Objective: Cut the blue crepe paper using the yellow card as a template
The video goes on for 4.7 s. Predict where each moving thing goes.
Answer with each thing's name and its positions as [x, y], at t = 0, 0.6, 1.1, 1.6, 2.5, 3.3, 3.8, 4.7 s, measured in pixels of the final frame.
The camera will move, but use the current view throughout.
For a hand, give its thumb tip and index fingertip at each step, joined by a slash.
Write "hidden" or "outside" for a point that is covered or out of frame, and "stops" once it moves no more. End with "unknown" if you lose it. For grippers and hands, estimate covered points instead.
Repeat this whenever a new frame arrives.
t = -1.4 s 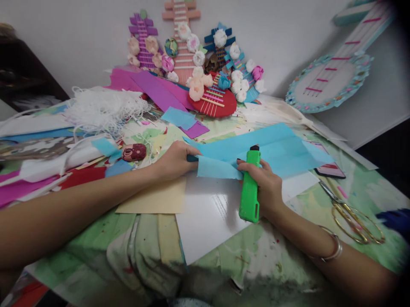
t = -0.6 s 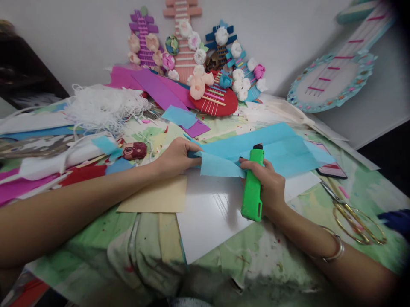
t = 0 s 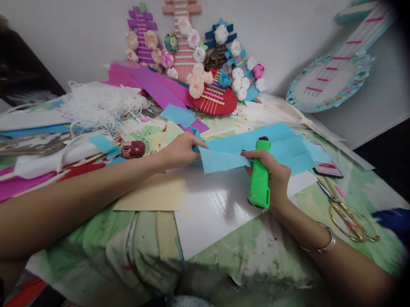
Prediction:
blue crepe paper sheet: [250, 147] [251, 146] [232, 155] [228, 157] [226, 155] [221, 157] [219, 156] [221, 162]
green utility knife: [260, 174] [265, 173] [245, 197] [254, 196] [238, 189] [240, 188] [239, 189] [239, 176]
left hand: [207, 157]/[212, 157] [209, 153]/[213, 151] [177, 166]/[189, 152] [172, 169]/[177, 150] [219, 240]/[222, 214] [211, 254]/[221, 211] [209, 253]/[221, 209] [205, 230]/[214, 196]
right hand: [246, 163]/[245, 158] [249, 160]/[248, 157] [232, 191]/[223, 190] [237, 202]/[230, 189] [223, 197]/[220, 181] [226, 200]/[221, 181] [227, 199]/[221, 181] [225, 182]/[226, 169]

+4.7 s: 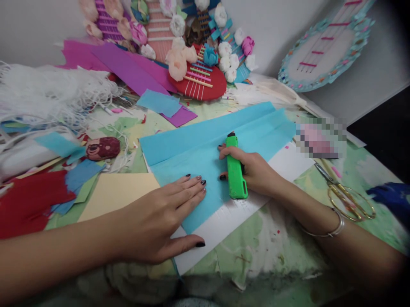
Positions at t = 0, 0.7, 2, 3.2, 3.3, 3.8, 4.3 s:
green utility knife: [235, 167] [235, 166] [233, 161] [229, 153] [229, 153] [224, 148] [224, 148]
left hand: [201, 236]/[209, 195] [196, 241]/[207, 195] [196, 236]/[204, 186] [192, 225]/[201, 184] [192, 222]/[201, 183] [193, 218]/[201, 180] [191, 210]/[199, 181]
right hand: [219, 176]/[220, 161] [220, 176]/[220, 162] [219, 165]/[223, 154] [215, 162]/[220, 145] [216, 162]/[220, 145] [210, 157]/[214, 141] [210, 157]/[214, 142]

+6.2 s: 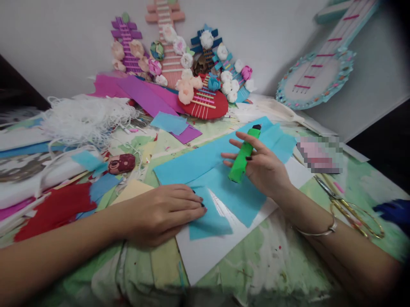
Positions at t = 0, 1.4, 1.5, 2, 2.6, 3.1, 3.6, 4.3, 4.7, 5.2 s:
blue crepe paper sheet: [221, 166] [227, 160] [227, 161] [227, 161] [226, 162] [227, 161] [228, 162] [234, 160] stops
green utility knife: [244, 154] [247, 158] [247, 158] [246, 158] [245, 160] [244, 160] [239, 152] [241, 168] stops
yellow card: [136, 193] [151, 221] stops
left hand: [187, 221]/[208, 217] [173, 159]/[172, 158] [173, 160]/[170, 161] [169, 163]/[160, 167] [171, 167]/[165, 167] [175, 165]/[167, 163] [182, 166]/[172, 158] [188, 191]/[202, 189] [184, 183]/[200, 182] [186, 183]/[204, 180]
right hand: [246, 161]/[239, 136] [236, 157]/[243, 154] [237, 157]/[244, 154] [243, 168]/[243, 154] [239, 158]/[245, 157] [239, 153]/[244, 163] [243, 170]/[242, 153] [255, 170]/[242, 163] [255, 165]/[239, 159] [251, 166]/[235, 160]

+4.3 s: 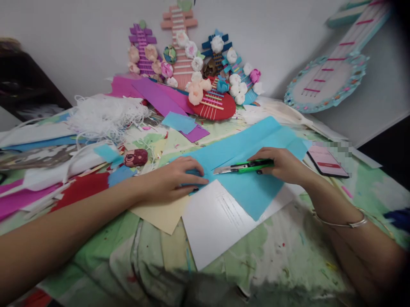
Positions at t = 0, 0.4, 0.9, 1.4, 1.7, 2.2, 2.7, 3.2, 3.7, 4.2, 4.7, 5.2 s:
blue crepe paper sheet: [241, 159] [242, 158] [240, 157] [240, 156] [239, 155] [238, 155] [238, 156] [239, 162] [239, 165] stops
green utility knife: [247, 167] [245, 166] [244, 166] [239, 164] [237, 163] [235, 161] [232, 163] [231, 160] [229, 161] [230, 161] [229, 162] [232, 163]
left hand: [197, 186]/[209, 184] [193, 178]/[208, 178] [195, 178]/[211, 177] [194, 174]/[210, 176] [195, 173]/[212, 175] [194, 171]/[210, 173] [191, 172]/[207, 174] [191, 170]/[203, 171] [188, 160]/[185, 148] [183, 156]/[184, 149] [191, 162]/[204, 169] [190, 165]/[203, 169]
right hand: [261, 170]/[248, 163] [261, 165]/[245, 159] [257, 166]/[241, 160] [254, 162]/[238, 157] [251, 159]/[235, 157] [247, 156]/[231, 156] [242, 157]/[228, 157] [243, 152]/[229, 155] [241, 152]/[227, 154] [243, 153]/[228, 154] [243, 154]/[228, 154] [245, 156]/[231, 156]

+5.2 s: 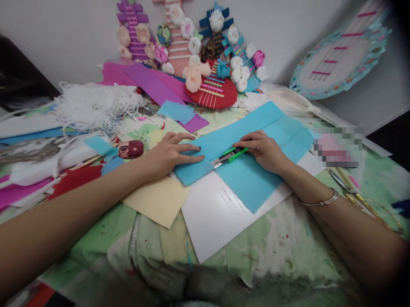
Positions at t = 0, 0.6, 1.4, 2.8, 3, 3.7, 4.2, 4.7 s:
blue crepe paper sheet: [242, 158] [242, 157] [243, 150] stops
green utility knife: [234, 154] [233, 154] [237, 156] [243, 159] stops
left hand: [189, 156]/[203, 161] [201, 170]/[214, 159] [205, 181]/[215, 157] stops
right hand: [247, 147]/[232, 147] [248, 146]/[232, 146] [254, 150]/[237, 148] [263, 155]/[244, 152] [262, 156]/[243, 153] [262, 155]/[242, 154] stops

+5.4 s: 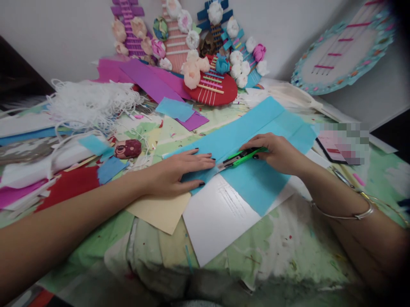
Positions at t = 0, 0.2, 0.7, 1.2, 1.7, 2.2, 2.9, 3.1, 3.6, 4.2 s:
green utility knife: [243, 157] [244, 156] [242, 158] [244, 161] [244, 161] [243, 162] [244, 164] stops
left hand: [200, 181]/[218, 167] [201, 183]/[219, 168] [199, 171]/[218, 167] stops

